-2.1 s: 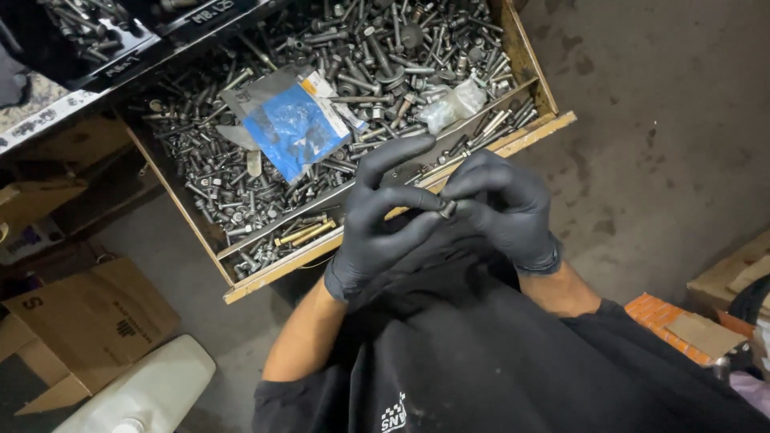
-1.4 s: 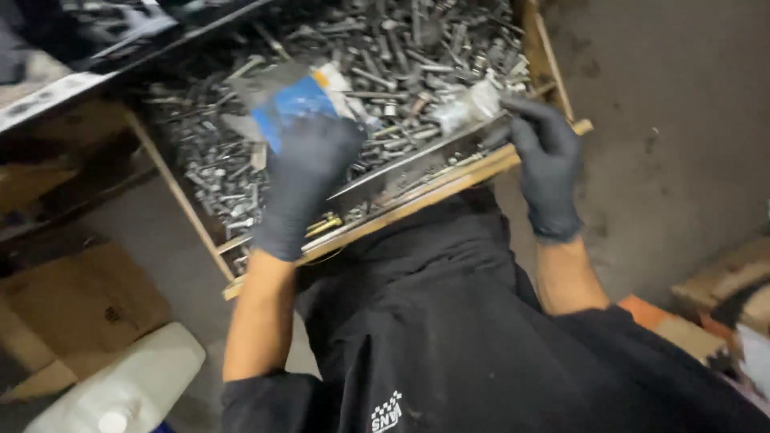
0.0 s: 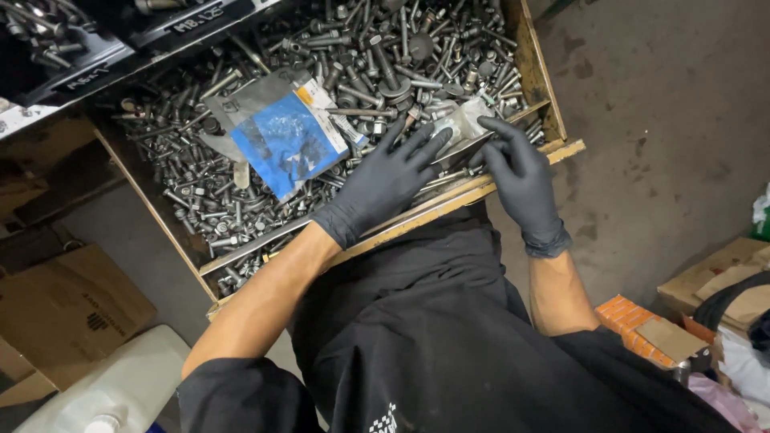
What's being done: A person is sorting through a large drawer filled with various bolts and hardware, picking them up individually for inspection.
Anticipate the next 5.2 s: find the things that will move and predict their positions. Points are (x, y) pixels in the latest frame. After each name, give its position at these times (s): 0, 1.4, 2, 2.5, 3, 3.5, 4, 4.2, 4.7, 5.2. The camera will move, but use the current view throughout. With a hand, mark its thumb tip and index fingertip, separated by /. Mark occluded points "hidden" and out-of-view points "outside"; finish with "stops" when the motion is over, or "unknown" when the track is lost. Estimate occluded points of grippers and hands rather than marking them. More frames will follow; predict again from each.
small silver bolt: hidden hidden (458, 285) (469, 306) (409, 262) hidden hidden hidden hidden hidden
left hand: (417, 187)/(435, 168) (415, 185)/(414, 184) (471, 306)/(457, 282) (483, 338)/(469, 310) (412, 268)/(398, 263) (417, 191)/(421, 179) (470, 161)/(483, 150) (472, 161)/(479, 154) (483, 151)/(498, 140) (467, 161)/(487, 146)
right hand: (488, 149)/(481, 118) (451, 187)/(445, 155) (451, 283)/(452, 267) (461, 308)/(466, 292) (460, 258)/(452, 242) (557, 121)/(543, 105) (570, 129)/(548, 117) (568, 129)/(546, 117) (576, 133)/(552, 118) (585, 132)/(560, 117)

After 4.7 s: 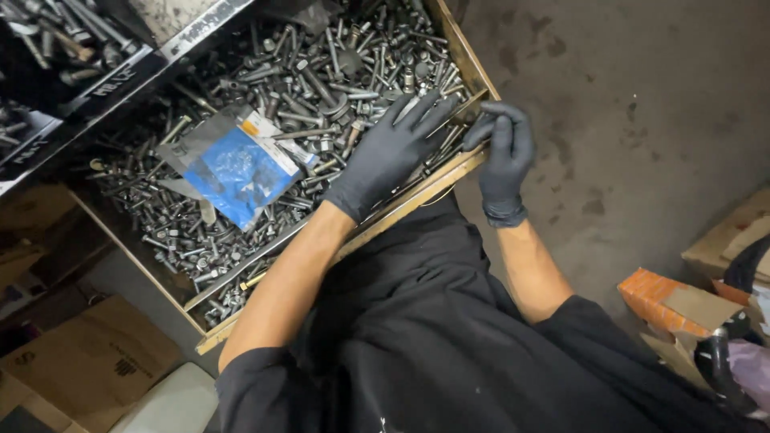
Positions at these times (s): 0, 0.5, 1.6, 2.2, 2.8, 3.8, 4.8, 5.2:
long thin bolt: hidden hidden hidden (384, 207) (364, 268) (368, 265) hidden hidden
left hand: (432, 150)/(443, 137) (422, 161)/(437, 144) (449, 147)/(456, 141) (377, 211)/(356, 190) (342, 274)/(309, 265) (339, 278)/(315, 288) (352, 200)/(361, 180) (389, 176)/(433, 162)
right hand: (508, 117)/(484, 107) (516, 114)/(491, 104) (534, 110)/(504, 101) (406, 203)/(424, 159) (393, 277)/(400, 253) (390, 265)/(397, 244) (468, 113)/(451, 101) (494, 113)/(477, 98)

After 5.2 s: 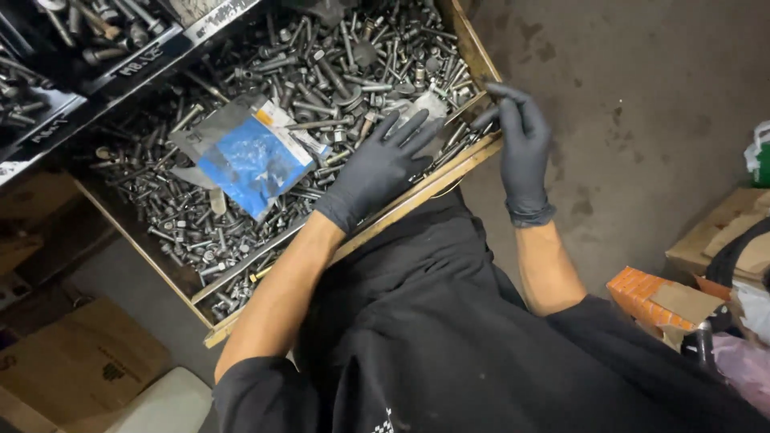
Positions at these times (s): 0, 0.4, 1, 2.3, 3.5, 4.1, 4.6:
short silver flange bolt: hidden hidden hidden (411, 230) (398, 256) (437, 294) (434, 304)
left hand: (397, 166)/(441, 153) (398, 168)/(420, 165) (425, 162)/(420, 157) (404, 235)/(391, 222) (388, 266)/(391, 248) (429, 312)/(437, 289) (422, 306)/(431, 291)
right hand: (506, 101)/(489, 87) (496, 100)/(481, 86) (486, 103)/(469, 89) (412, 240)/(408, 215) (412, 256)/(415, 224) (427, 284)/(438, 266) (431, 295)/(441, 275)

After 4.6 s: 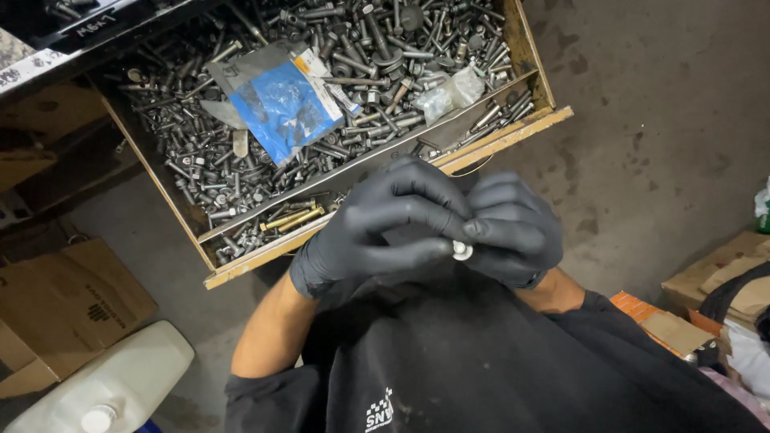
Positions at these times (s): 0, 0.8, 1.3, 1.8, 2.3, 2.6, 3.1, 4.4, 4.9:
short silver flange bolt: (462, 250) (462, 244) (469, 237) (460, 235) (449, 245) (448, 243) (436, 219) (381, 94) (385, 99)
left hand: (455, 244)/(466, 231) (463, 255)/(464, 234) (475, 245)/(432, 233) (438, 273)/(455, 248) (432, 271)/(428, 240) (440, 261)/(422, 238) (432, 229)/(431, 213) unknown
right hand: (455, 248)/(471, 227) (474, 250)/(462, 220) (473, 240)/(459, 217) (461, 249)/(451, 219) (450, 254)/(446, 230) (449, 252)/(446, 228) (436, 236)/(433, 208) (378, 103)/(381, 80) (381, 105)/(383, 85)

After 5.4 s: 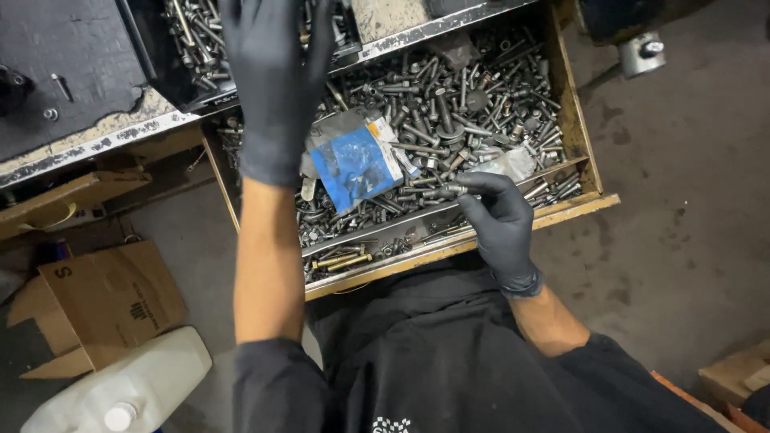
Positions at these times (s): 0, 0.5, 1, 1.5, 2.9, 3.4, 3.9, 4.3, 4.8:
short silver flange bolt: (456, 189) (489, 248) (507, 279) (513, 276) hidden hidden hidden hidden hidden
medium threaded hex bolt: hidden (436, 232) (468, 286) (478, 283) hidden hidden hidden hidden hidden
left hand: outside (444, 237)/(436, 227) (473, 286)/(486, 272) (482, 283)/(495, 270) (389, 84)/(402, 59) (478, 198)/(489, 199) (514, 184)/(558, 175) (513, 189)/(544, 183) (549, 250)/(570, 200)
right hand: (461, 196)/(463, 180) (489, 256)/(493, 238) (518, 290)/(516, 267) (520, 285)/(522, 262) (518, 164)/(513, 142) (611, 183)/(596, 172) (625, 176)/(612, 164) (617, 178)/(603, 164) (552, 222)/(562, 200)

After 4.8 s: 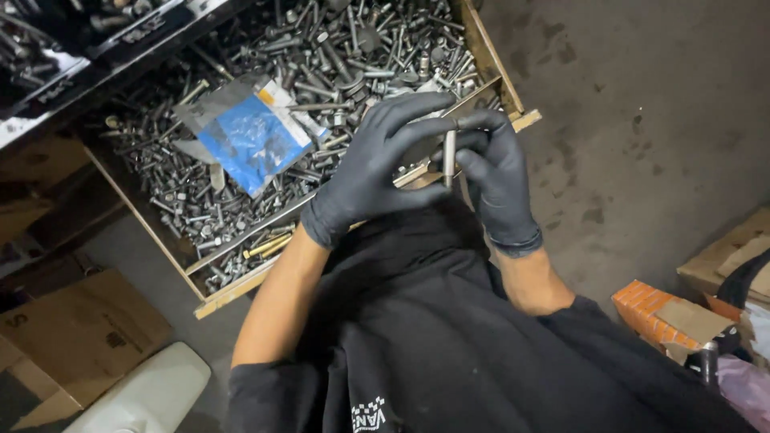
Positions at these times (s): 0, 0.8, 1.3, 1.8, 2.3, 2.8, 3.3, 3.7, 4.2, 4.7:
thick smooth metal stud: (449, 159) (420, 209) (409, 224) (379, 207) hidden hidden hidden hidden hidden hidden
left hand: (456, 182)/(457, 122) (391, 232)/(384, 215) (382, 242)/(380, 224) (359, 227)/(355, 218) (356, 185)/(387, 158) (378, 171)/(401, 162) (369, 171)/(393, 168) (405, 167)/(402, 158) (369, 172)/(408, 157) (355, 173)/(407, 144)
right hand: (455, 153)/(465, 127) (431, 207)/(452, 183) (425, 227)/(443, 200) (422, 181)/(420, 165) (471, 98)/(455, 79) (478, 86)/(462, 71) (474, 93)/(457, 82) (485, 87)/(463, 73) (478, 80)/(463, 68) (476, 84)/(463, 66)

